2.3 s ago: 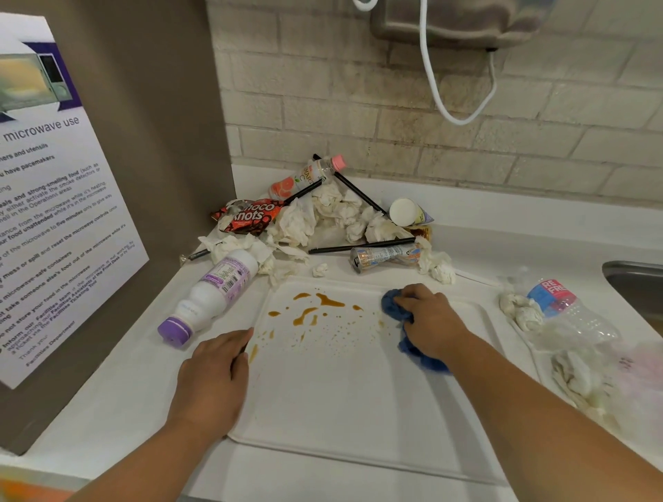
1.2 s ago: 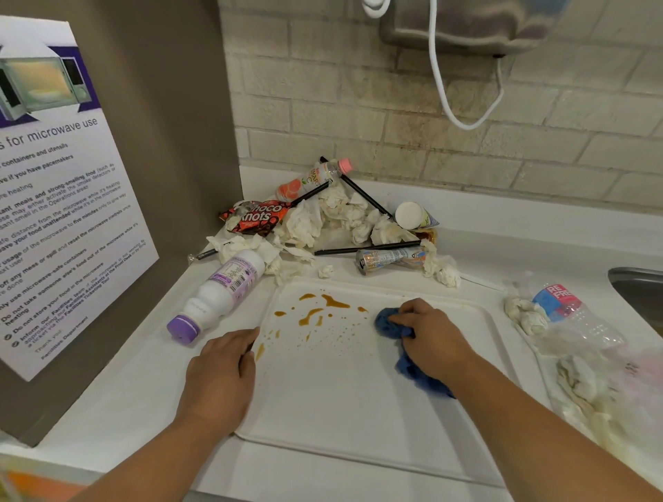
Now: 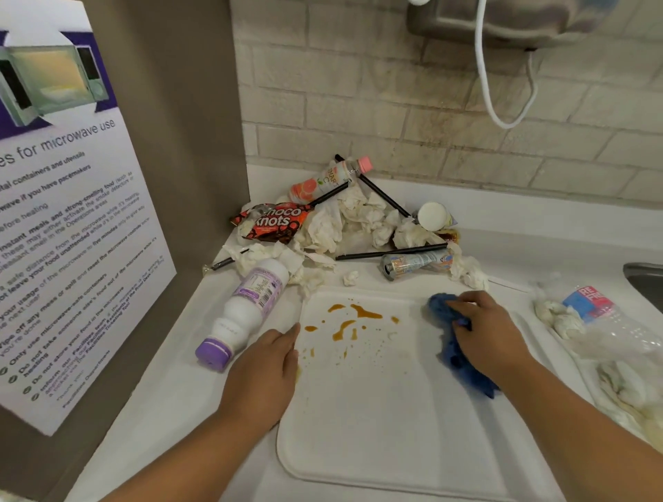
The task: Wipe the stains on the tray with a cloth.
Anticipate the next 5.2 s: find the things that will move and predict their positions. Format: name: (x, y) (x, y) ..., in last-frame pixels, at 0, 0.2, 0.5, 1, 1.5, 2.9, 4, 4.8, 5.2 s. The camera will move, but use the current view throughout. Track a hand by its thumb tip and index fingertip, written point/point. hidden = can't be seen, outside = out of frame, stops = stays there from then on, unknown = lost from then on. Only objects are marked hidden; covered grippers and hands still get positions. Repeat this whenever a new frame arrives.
blue cloth: (457, 345) (427, 343) (417, 342) (402, 375) (392, 369) (354, 412) (430, 348) (378, 344) (374, 344)
right hand: (462, 317)/(443, 300) (424, 329)/(409, 311) (412, 327)/(398, 312) (393, 353)/(369, 345) (387, 341)/(368, 331) (349, 393)/(316, 390) (433, 321)/(417, 308) (375, 332)/(353, 315) (368, 322)/(350, 315)

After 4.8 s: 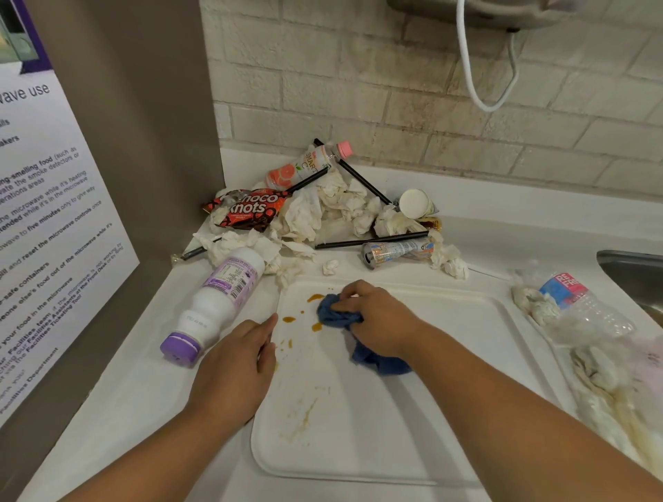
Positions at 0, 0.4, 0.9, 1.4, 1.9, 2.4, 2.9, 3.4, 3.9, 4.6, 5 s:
blue cloth: (357, 334) (353, 334) (337, 322) (324, 343) (339, 347) (359, 339) (352, 343) (334, 330) (325, 339) (320, 342) (324, 377)
right hand: (355, 322)/(332, 305) (347, 312)/(329, 305) (330, 300)/(316, 288) (313, 333)/(290, 324) (341, 341)/(334, 305) (326, 334)/(358, 287) (338, 328)/(334, 303) (323, 311)/(306, 276) (325, 324)/(294, 300) (313, 320)/(282, 303) (316, 358)/(278, 353)

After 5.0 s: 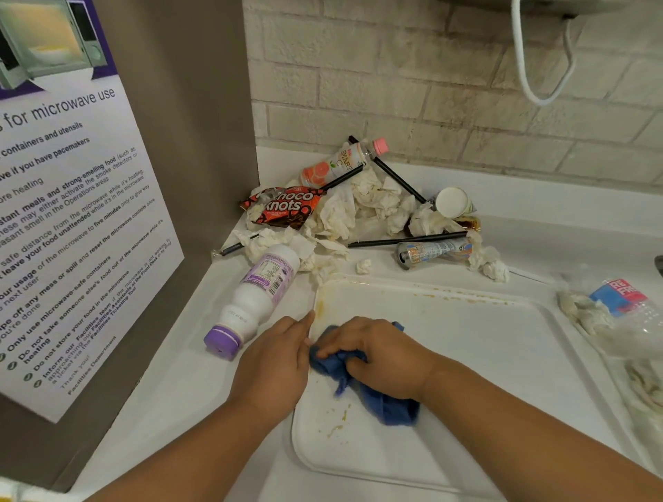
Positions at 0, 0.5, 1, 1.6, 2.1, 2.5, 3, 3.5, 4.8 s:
blue cloth: (360, 377) (373, 389) (353, 409) (351, 327) (340, 323) (351, 325) (379, 324) (389, 329) (516, 342)
left hand: (305, 331)/(313, 298) (304, 329)/(313, 298) (303, 335)/(312, 299) (306, 333)/(313, 303) (305, 333)/(313, 302) (306, 329)/(315, 298) (312, 334)/(317, 300) (312, 337)/(319, 303) (312, 343)/(320, 309)
right hand: (352, 357)/(315, 351) (364, 365)/(327, 358) (331, 396)/(311, 359) (351, 297)/(343, 279) (335, 298)/(329, 280) (348, 300)/(339, 284) (380, 297)/(373, 279) (391, 303)/(381, 285) (532, 318)/(531, 305)

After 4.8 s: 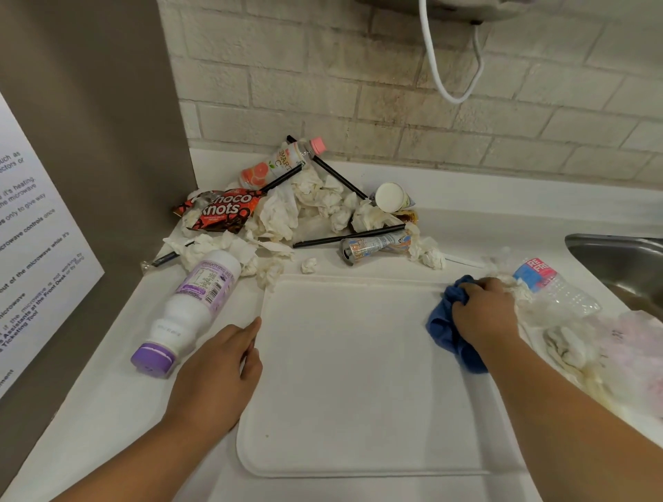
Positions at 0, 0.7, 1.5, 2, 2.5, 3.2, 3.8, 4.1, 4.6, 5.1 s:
blue cloth: (454, 324) (384, 335) (434, 321) (465, 317) (439, 308) (379, 308) (430, 307) (316, 308) (299, 314) (299, 316)
right hand: (465, 300)/(464, 289) (382, 302)/(374, 284) (445, 284)/(444, 273) (465, 306)/(469, 298) (449, 287)/(455, 276) (375, 294)/(373, 281) (436, 291)/(440, 287) (318, 301)/(325, 285) (297, 300)/(299, 285) (294, 307)/(282, 295)

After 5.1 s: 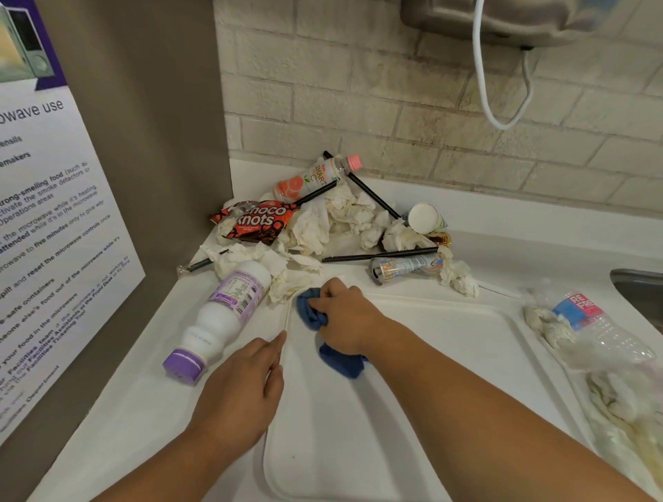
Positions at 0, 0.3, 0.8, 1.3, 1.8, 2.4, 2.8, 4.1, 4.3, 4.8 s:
blue cloth: (325, 333) (330, 417) (324, 460) (350, 451) (313, 462) (367, 395) (338, 393) (343, 464) (328, 435) (310, 457)
right hand: (321, 324)/(309, 310) (325, 408)/(287, 394) (334, 440)/(292, 444) (353, 426)/(310, 428) (319, 461)/(276, 456) (348, 336)/(326, 303) (316, 351)/(295, 329) (350, 447)/(311, 467) (322, 432)/(287, 420) (327, 461)/(278, 462)

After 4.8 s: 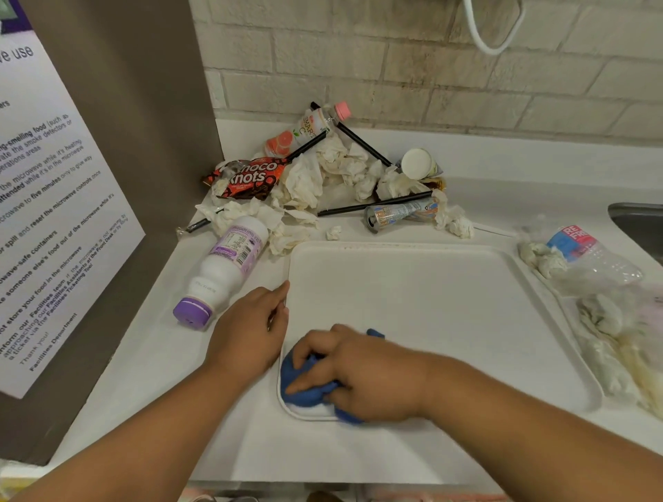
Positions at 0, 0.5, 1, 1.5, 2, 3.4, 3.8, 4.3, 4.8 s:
blue cloth: (316, 380) (347, 384) (348, 379) (374, 287) (458, 285) (456, 334) (403, 385) (357, 356) (334, 401)
right hand: (331, 382)/(287, 386) (367, 392)/(322, 403) (373, 394)/(331, 397) (354, 257)/(346, 249) (461, 264)/(440, 249) (430, 330)/(429, 288) (408, 385)/(367, 373) (359, 365)/(320, 338) (342, 400)/(304, 392)

